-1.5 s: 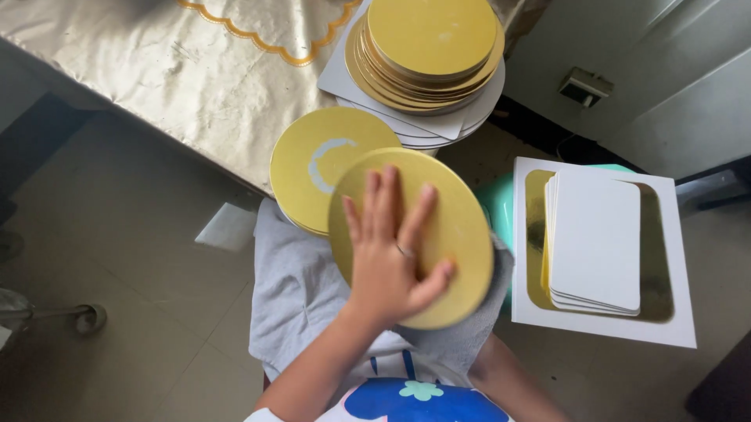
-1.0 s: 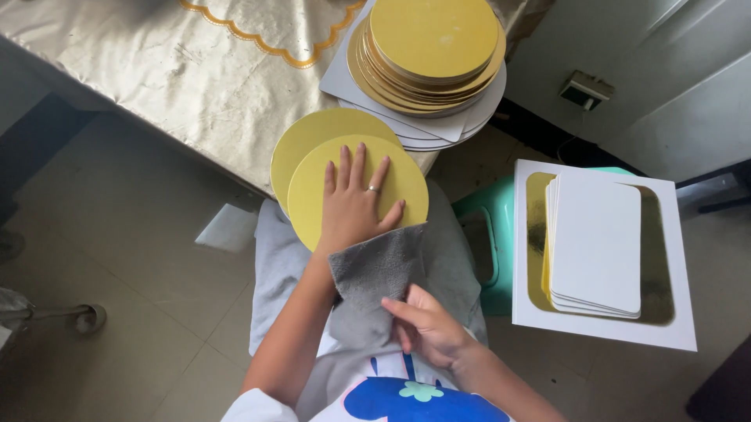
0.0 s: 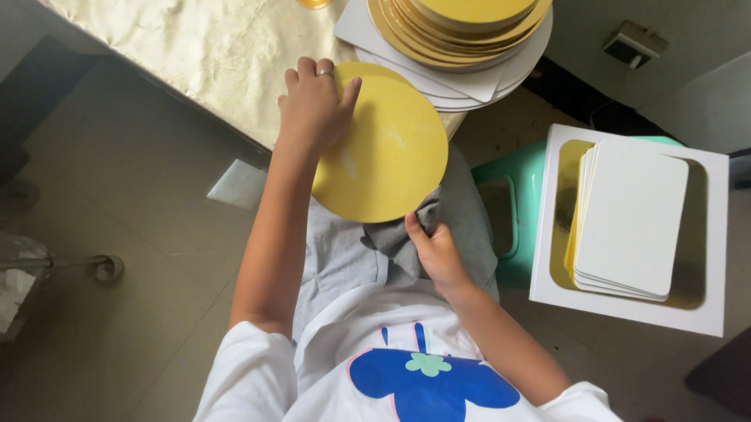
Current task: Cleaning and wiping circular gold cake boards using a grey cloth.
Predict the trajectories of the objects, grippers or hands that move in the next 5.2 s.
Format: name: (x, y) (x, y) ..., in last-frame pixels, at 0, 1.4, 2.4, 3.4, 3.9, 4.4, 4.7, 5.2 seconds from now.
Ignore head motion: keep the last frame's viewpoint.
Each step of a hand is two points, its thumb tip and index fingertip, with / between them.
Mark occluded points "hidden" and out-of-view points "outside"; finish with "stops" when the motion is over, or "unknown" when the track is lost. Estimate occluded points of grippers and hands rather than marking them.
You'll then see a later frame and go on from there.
round gold cake board: (373, 143) (324, 135) (335, 129) (333, 130) (344, 130) (350, 130) (353, 129) (353, 136)
grey cloth: (405, 238) (450, 154) (398, 103) (395, 101) (416, 111) (481, 131) (475, 154) (430, 150)
left hand: (357, 85)/(328, 70) (257, 185)/(231, 145) (280, 173)/(236, 144) (281, 172)/(242, 140) (290, 167)/(264, 135) (300, 173)/(271, 138) (286, 165)/(258, 130) (258, 61)/(300, 46)
right hand: (409, 218)/(396, 216) (458, 140)/(465, 108) (397, 102)/(394, 70) (398, 108)/(396, 79) (431, 95)/(417, 81) (523, 116)/(495, 98) (514, 137)/(493, 114) (448, 152)/(450, 122)

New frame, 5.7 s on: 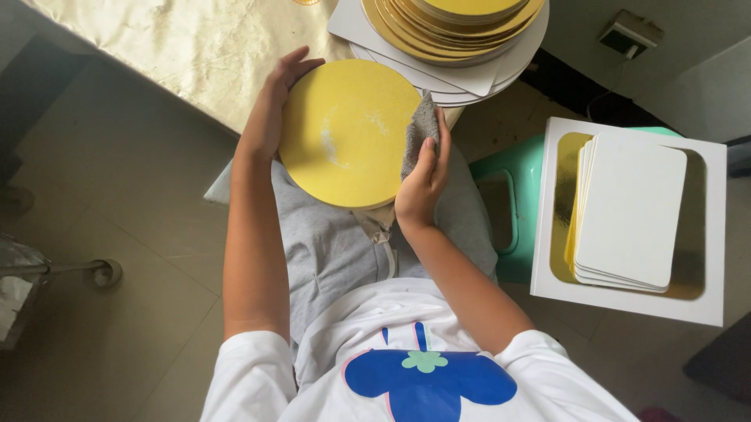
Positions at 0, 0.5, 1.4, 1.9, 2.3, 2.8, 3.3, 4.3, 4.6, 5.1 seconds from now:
grey cloth: (420, 132) (419, 134) (419, 134) (452, 138) (463, 115) (445, 111) (453, 149) (435, 172) (437, 182) (436, 170)
left hand: (278, 64)/(307, 49) (280, 64)/(314, 57) (280, 61)/(315, 61) (249, 60)/(309, 54) (223, 69)/(290, 50) (228, 67)/(297, 55) (245, 60)/(310, 54) (258, 59)/(317, 63) (282, 27)/(323, 59) (368, 30)/(341, 71)
right hand: (431, 142)/(438, 111) (431, 140)/(436, 112) (431, 140)/(431, 114) (471, 138)/(460, 115) (468, 115)/(471, 100) (448, 112)/(448, 102) (457, 158)/(467, 138) (419, 182)/(445, 154) (409, 201)/(436, 170) (366, 207)/(372, 188)

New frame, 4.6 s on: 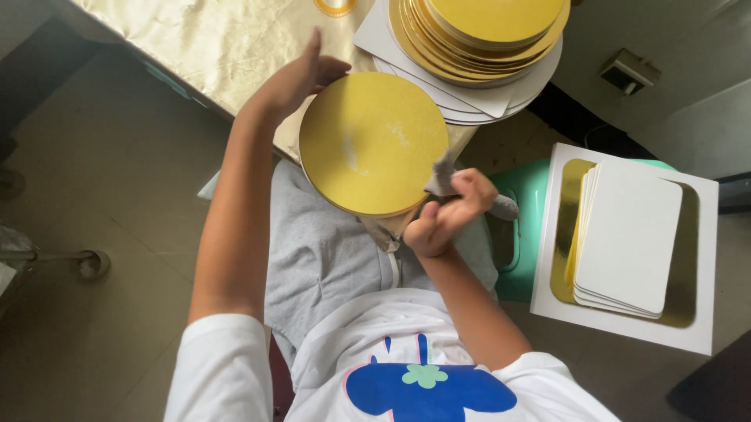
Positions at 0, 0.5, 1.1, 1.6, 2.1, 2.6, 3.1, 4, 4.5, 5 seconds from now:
round gold cake board: (374, 143) (376, 140) (373, 137) (369, 137) (369, 139) (370, 126) (370, 126) (366, 128) (367, 129) (367, 140)
grey cloth: (458, 188) (456, 177) (448, 161) (448, 154) (446, 155) (541, 140) (496, 116) (486, 119) (486, 120) (496, 115)
left hand: (318, 32)/(349, 65) (397, 43)/(365, 79) (404, 44)/(368, 80) (402, 51)/(370, 79) (401, 51)/(372, 76) (270, 35)/(296, 21) (259, 114)/(270, 75) (281, 112)/(293, 71) (280, 112)/(297, 74) (258, 107)/(284, 71)
right hand: (429, 203)/(457, 176) (385, 208)/(392, 189) (372, 185)/(377, 181) (379, 178)/(377, 173) (375, 179)/(376, 178) (532, 115)/(515, 117) (500, 80)/(469, 66) (455, 75)/(423, 66) (451, 76)/(420, 67) (489, 87)/(469, 68)

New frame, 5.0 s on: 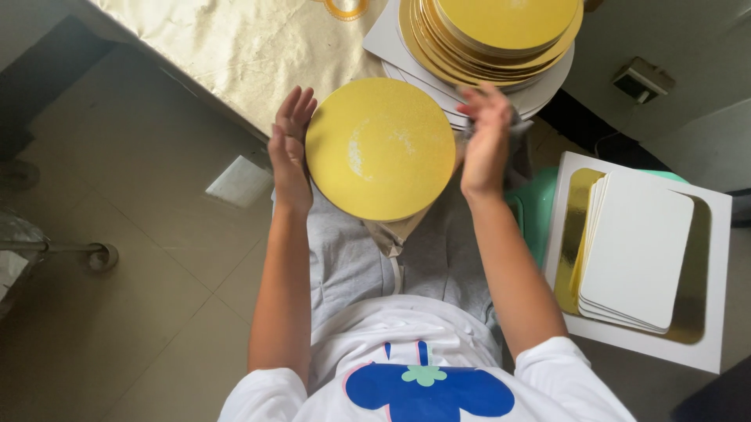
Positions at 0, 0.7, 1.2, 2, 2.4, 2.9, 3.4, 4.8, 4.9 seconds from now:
grey cloth: (512, 135) (448, 217) (449, 213) (451, 213) stops
round gold cake board: (507, 18) (507, 18) (507, 18) (507, 18) (507, 18) (507, 18) (507, 18) (470, 21) (449, 21)
left hand: (273, 123)/(299, 86) (425, 167)/(424, 120) (426, 170)/(428, 124) (428, 170)/(428, 122) (428, 168)/(429, 125) (459, 105)/(463, 75) (477, 114)/(500, 50) outside/(411, 9) (398, 2)/outside
right hand: (506, 107)/(485, 85) (436, 228)/(451, 204) (437, 224)/(449, 206) (439, 226)/(445, 208) (442, 227)/(448, 212) (438, 235)/(445, 219) (441, 231)/(448, 220) (442, 229)/(455, 214) (447, 229)/(456, 217)

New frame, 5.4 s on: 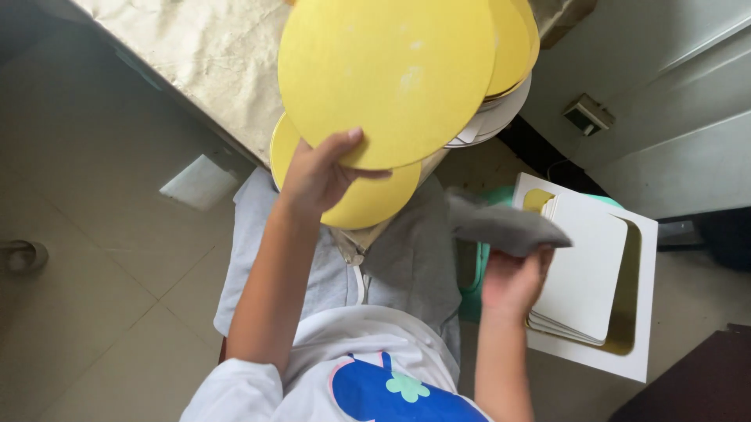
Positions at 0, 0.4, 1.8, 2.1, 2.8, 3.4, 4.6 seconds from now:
grey cloth: (505, 226) (493, 244) (438, 249) (450, 249) (435, 272) (465, 260) (437, 247)
round gold cake board: (387, 68) (361, 119) (355, 129) stops
left hand: (351, 128)/(357, 103) (353, 169)/(359, 145) (341, 153)/(354, 139) stops
right hand: (544, 244)/(543, 223) (551, 251)/(529, 227) (495, 264)/(470, 230) (489, 260)/(466, 222) (464, 270)/(456, 265) (493, 246)/(494, 238) (467, 255)/(469, 226)

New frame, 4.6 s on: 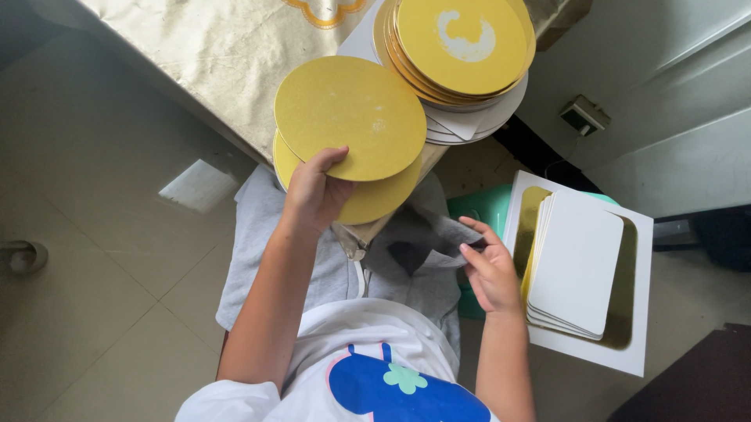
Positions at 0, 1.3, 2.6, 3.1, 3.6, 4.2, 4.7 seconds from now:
grey cloth: (432, 241) (462, 248) (483, 228) (454, 227) (485, 182) (432, 144) (409, 162)
round gold cake board: (351, 118) (351, 118) (349, 114) (350, 117) (377, 140) (395, 153) (392, 156)
left hand: (338, 147)/(351, 135) (338, 146)/(351, 134) (337, 144)/(351, 132) (340, 149)/(350, 134) (338, 140)/(356, 132) (339, 140)/(374, 139) (341, 139)/(373, 140)
right hand: (462, 249)/(463, 220) (499, 233)/(488, 229) (484, 261)/(492, 223) (493, 263)/(483, 234) (529, 215)/(487, 168) (415, 158)/(434, 115) (396, 181)/(410, 138)

